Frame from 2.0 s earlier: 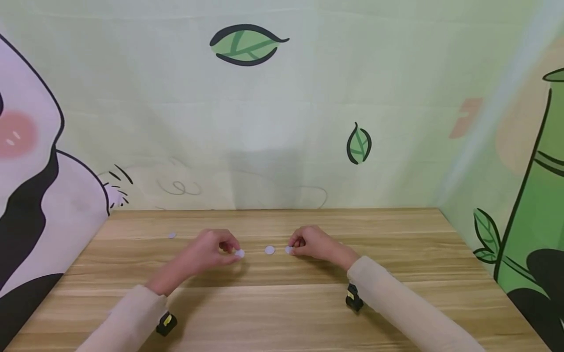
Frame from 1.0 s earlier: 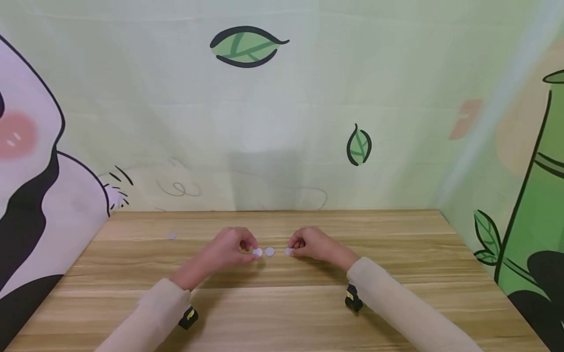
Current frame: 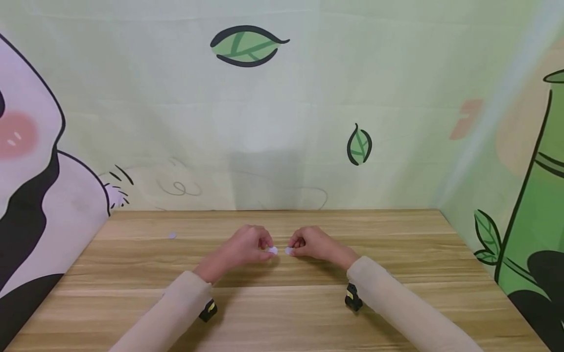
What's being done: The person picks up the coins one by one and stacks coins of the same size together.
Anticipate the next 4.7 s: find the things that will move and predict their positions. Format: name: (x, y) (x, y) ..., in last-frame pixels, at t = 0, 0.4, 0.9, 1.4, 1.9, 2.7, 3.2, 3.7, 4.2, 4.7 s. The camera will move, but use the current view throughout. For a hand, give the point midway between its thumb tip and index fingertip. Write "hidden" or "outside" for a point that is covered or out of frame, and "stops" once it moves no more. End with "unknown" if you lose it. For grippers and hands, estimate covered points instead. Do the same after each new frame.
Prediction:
silver coin: (274, 250) (277, 249) (285, 249) stops
left hand: (271, 246) (274, 244) (279, 245) stops

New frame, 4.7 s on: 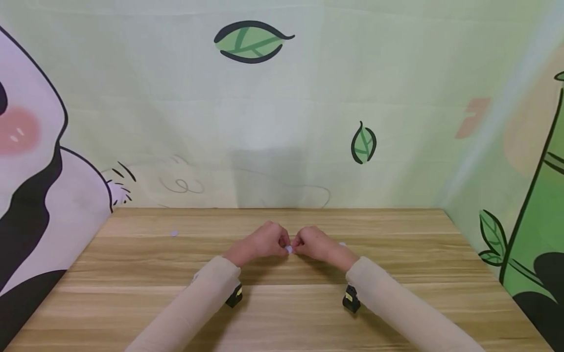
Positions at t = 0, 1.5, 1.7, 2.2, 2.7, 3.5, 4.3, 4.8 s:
right hand: (290, 244) (289, 245) (289, 245) (289, 245) (291, 243) (339, 234) (335, 239) (333, 240)

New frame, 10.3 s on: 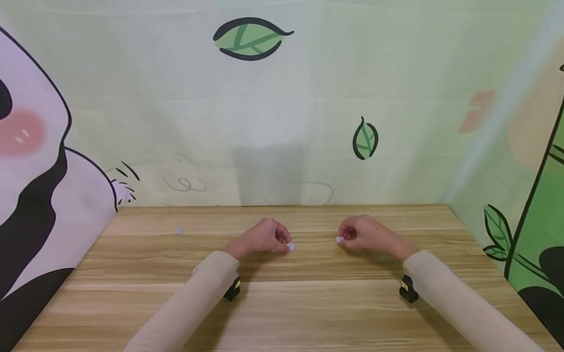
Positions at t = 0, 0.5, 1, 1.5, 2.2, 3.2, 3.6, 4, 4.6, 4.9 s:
small silver coin: (339, 240) (335, 240) (332, 240) (327, 242) (318, 244) (311, 247) stops
right hand: (332, 235) (328, 236) (326, 236) (321, 237) (313, 240) (306, 241) stops

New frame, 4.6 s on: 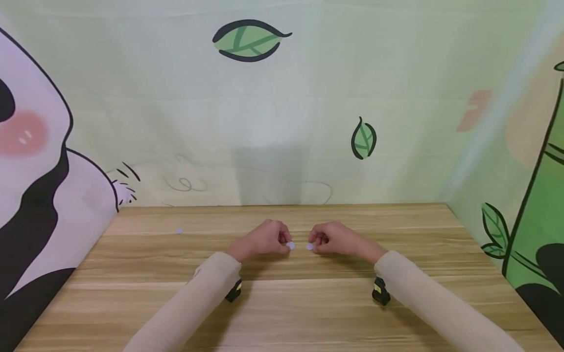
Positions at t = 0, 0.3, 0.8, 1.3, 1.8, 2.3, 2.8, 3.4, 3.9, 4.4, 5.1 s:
left hand: (285, 242) (285, 242) (286, 242) (287, 242) (273, 232) (233, 226) (198, 231) (178, 231) (183, 229) (187, 228) (188, 228)

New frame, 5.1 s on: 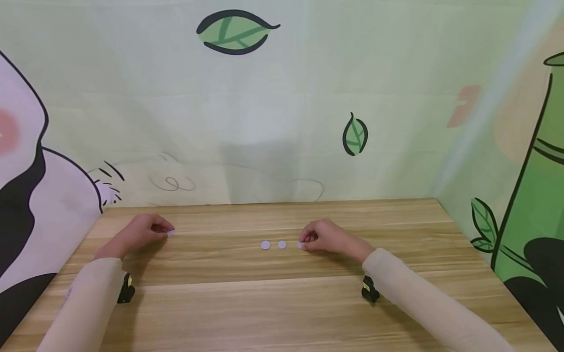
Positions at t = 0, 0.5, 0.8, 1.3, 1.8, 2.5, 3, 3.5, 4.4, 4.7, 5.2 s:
small silver coin: (170, 233) (169, 233) (172, 233) (172, 234) (175, 234) (174, 235) (176, 234) (176, 234) (177, 234) (177, 234) (188, 235)
left hand: (177, 228) (174, 229) (178, 229) (177, 228) (182, 230) (181, 230) (182, 230) (182, 230) (183, 230) (183, 230) (192, 231)

